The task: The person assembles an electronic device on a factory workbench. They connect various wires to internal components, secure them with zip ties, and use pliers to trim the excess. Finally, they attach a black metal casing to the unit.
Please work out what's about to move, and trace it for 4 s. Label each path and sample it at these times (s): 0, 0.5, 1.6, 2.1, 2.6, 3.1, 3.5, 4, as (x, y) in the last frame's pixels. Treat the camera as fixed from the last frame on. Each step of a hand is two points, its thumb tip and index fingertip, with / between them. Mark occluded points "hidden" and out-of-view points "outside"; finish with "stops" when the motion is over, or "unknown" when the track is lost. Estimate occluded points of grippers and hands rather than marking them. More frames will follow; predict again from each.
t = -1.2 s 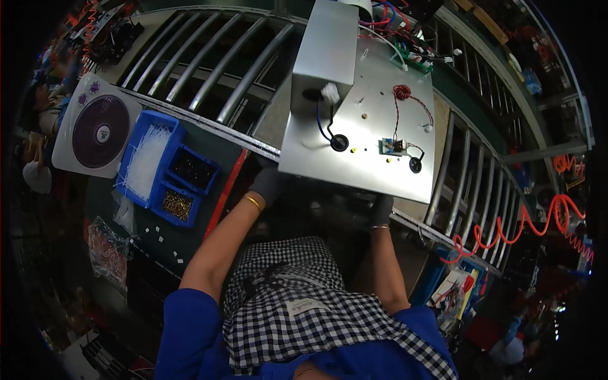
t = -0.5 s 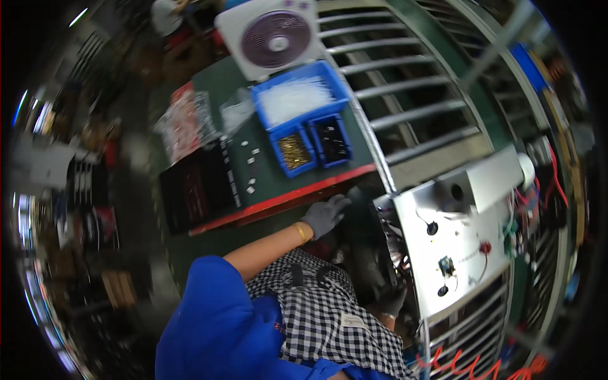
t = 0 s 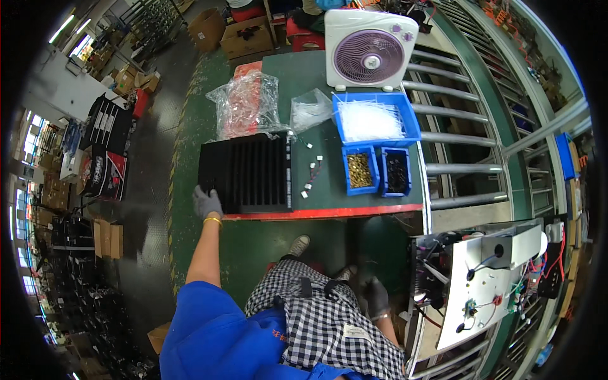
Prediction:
black slotted metal casing panel: (245, 175) (241, 174) (283, 165) (361, 335) (419, 339) (424, 326) (446, 310) (470, 301)
left hand: (213, 193)/(198, 189) (211, 200)/(202, 195) (184, 183)/(193, 148) (320, 302)/(341, 308) (369, 217)/(373, 215) (355, 278)/(352, 281) (364, 265)/(359, 268) (381, 274)/(378, 276)
right hand: (370, 281)/(363, 280) (288, 197)/(302, 199) (304, 230)/(307, 221) (325, 357)/(342, 352) (365, 357)/(381, 357) (389, 369)/(408, 364) (407, 361)/(423, 355) (455, 347)/(474, 345)

